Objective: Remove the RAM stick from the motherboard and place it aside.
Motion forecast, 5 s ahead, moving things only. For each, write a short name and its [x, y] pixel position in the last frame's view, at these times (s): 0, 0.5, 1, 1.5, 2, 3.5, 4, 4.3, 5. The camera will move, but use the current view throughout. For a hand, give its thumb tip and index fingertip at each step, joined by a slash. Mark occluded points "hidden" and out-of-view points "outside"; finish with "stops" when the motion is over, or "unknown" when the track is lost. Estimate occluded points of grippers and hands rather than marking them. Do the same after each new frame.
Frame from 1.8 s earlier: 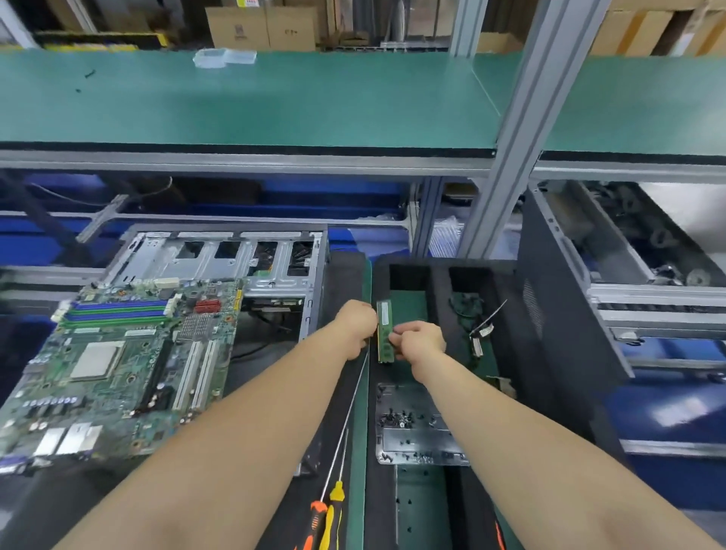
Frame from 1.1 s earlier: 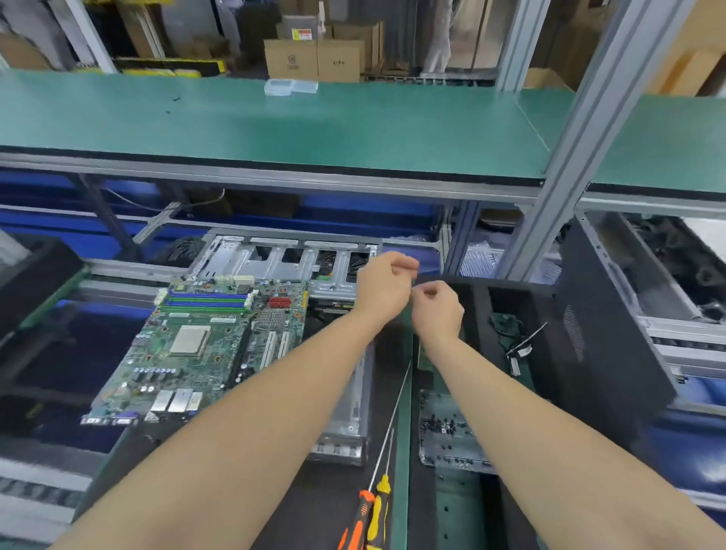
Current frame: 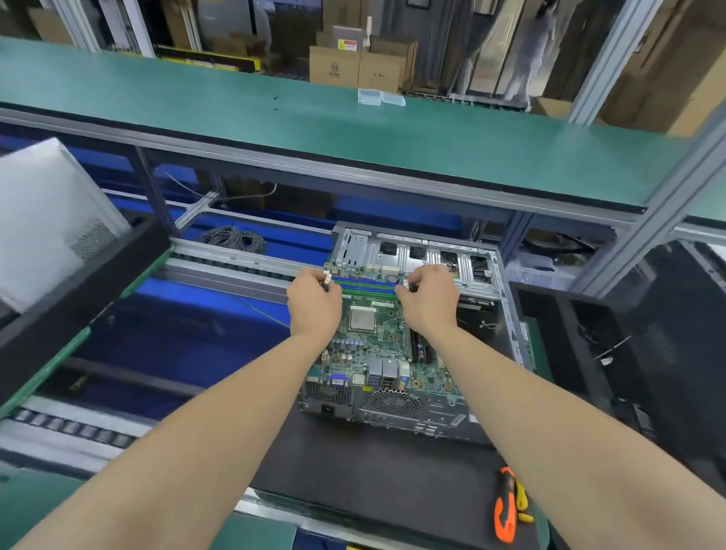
square CPU chip: [362, 319] [362, 319] [362, 319] [362, 319] hidden [528, 268] [614, 352] [584, 362] [587, 368]
left hand: [328, 283]/[324, 278] [344, 280]/[323, 265] [370, 297]/[342, 273] [351, 302]/[346, 300] [376, 312]/[340, 312] [514, 247]/[522, 279] [580, 341]/[588, 339] [555, 373]/[550, 361] [590, 478]/[571, 396]
right hand: [398, 284]/[404, 285] [366, 329]/[386, 297] [369, 329]/[374, 312] [381, 282]/[389, 306] [383, 281]/[385, 307] [519, 289]/[524, 263] [619, 372]/[621, 351] [587, 376]/[587, 362] [591, 379]/[590, 367]

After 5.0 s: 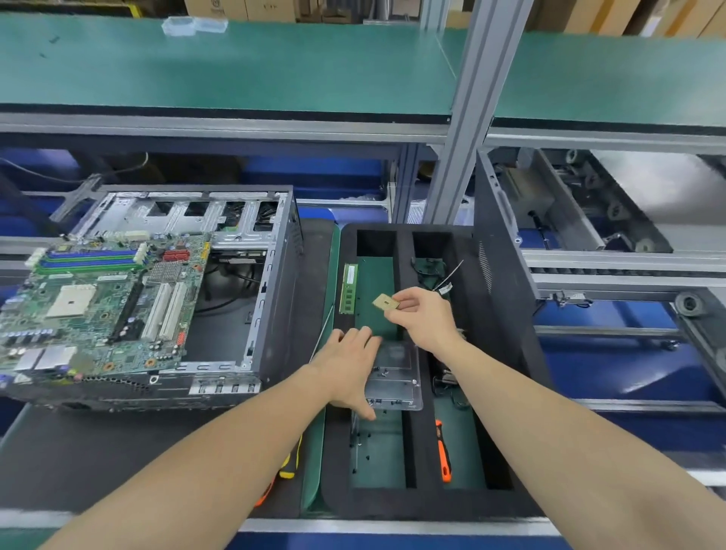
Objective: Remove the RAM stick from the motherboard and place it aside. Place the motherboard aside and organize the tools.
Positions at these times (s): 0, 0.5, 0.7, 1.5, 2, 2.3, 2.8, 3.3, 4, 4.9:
square CPU chip: [386, 303] [370, 306] [363, 317] hidden hidden [343, 325] stops
green motherboard: [108, 304] [108, 304] [108, 304] [108, 304] [108, 304] [108, 304] [108, 304] [108, 304] [92, 299] [388, 195]
clear plastic screw tray: [388, 376] [378, 399] stops
left hand: [377, 415]/[375, 334] [391, 391]/[363, 341] [326, 336]/[330, 311] [336, 330]/[339, 301] [135, 225]/[163, 208] [7, 249]/[32, 233] [73, 268]/[68, 248] [67, 269]/[63, 248] [18, 261]/[30, 268] [334, 213]/[349, 192]
right hand: [389, 313]/[395, 301] [372, 317]/[378, 303] [367, 329]/[370, 313] [351, 321]/[357, 305] [201, 231]/[205, 234] [62, 250]/[94, 258] [90, 295]/[105, 261] [84, 305]/[115, 251] [126, 274]/[209, 249] [411, 161]/[450, 131]

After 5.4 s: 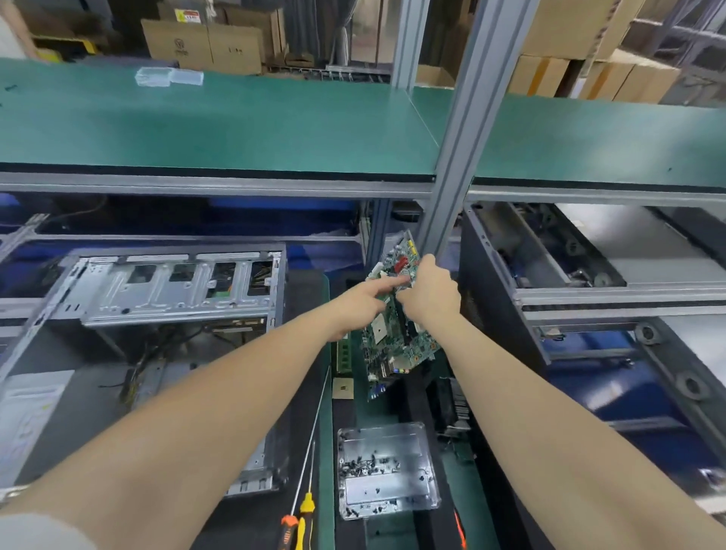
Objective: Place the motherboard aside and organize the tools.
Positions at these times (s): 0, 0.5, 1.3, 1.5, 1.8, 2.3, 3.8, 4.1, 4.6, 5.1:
green motherboard: [397, 321] [392, 336] [397, 345] [393, 345] [396, 345] [400, 336] stops
pair of orange and yellow screwdrivers: [298, 516] [298, 516] [298, 516] [298, 516] [298, 516] [298, 516] [298, 457] [69, 536] outside outside
left hand: [377, 309]/[407, 279] [375, 327]/[406, 304] [377, 337]/[396, 320] [369, 315]/[382, 307] [349, 310]/[363, 304] [281, 502]/[282, 512] [291, 453]/[307, 447] [55, 549]/[82, 514] outside outside
right hand: [401, 292]/[422, 277] [403, 311]/[422, 301] [408, 323]/[433, 311] [402, 311]/[431, 290] [363, 315]/[382, 295] [308, 422]/[321, 413] [305, 471]/[322, 447] [69, 527]/[106, 496] outside outside

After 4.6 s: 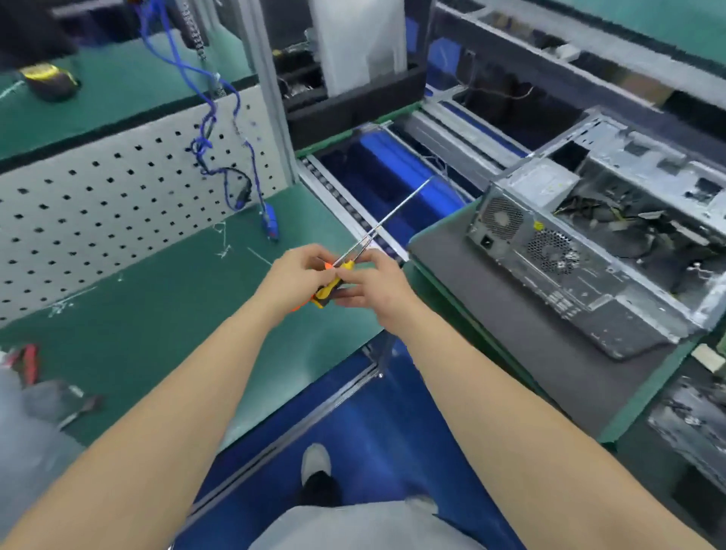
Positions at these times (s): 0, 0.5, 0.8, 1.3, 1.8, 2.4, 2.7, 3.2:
pair of orange and yellow screwdrivers: [335, 278] [239, 364] [229, 364] [244, 345] [299, 298] stops
left hand: [336, 272]/[341, 267] [232, 360]/[240, 355] [221, 366]/[228, 359] [244, 344]/[245, 335] [397, 325]/[399, 320] [447, 362]/[445, 354] [444, 359]/[445, 353] [438, 355]/[431, 348]
right hand: [339, 275]/[348, 266] [247, 356]/[257, 351] [243, 358]/[248, 361] [256, 335]/[262, 357] [416, 327]/[408, 338] [448, 361]/[461, 375] [447, 356]/[461, 373] [464, 377]/[468, 388]

